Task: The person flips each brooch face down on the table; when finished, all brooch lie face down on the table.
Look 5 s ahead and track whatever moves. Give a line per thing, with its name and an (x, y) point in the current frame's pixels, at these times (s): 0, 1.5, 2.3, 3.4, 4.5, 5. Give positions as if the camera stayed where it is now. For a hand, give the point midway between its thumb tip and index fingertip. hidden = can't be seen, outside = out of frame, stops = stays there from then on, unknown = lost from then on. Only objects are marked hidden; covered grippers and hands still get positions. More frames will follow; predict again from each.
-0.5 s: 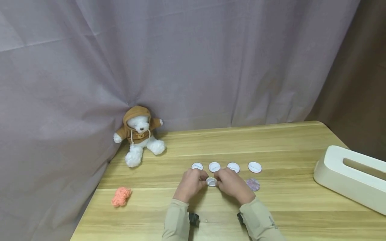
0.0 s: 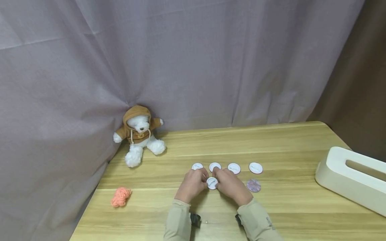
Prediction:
left hand: (214, 182) (221, 174) (235, 180) (240, 188) (243, 181) (238, 180)
right hand: (222, 182) (228, 176) (245, 182) (251, 187) (249, 182) (247, 181)

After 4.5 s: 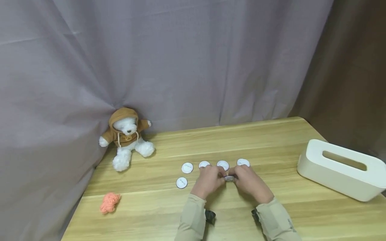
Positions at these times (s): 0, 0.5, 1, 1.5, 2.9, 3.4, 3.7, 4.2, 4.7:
left hand: (232, 178) (227, 177) (227, 179) (227, 182) (246, 182) (245, 184) (245, 184) (244, 180) (245, 178)
right hand: (238, 178) (236, 177) (236, 177) (238, 178) (250, 180) (249, 182) (249, 183) (250, 181) (252, 178)

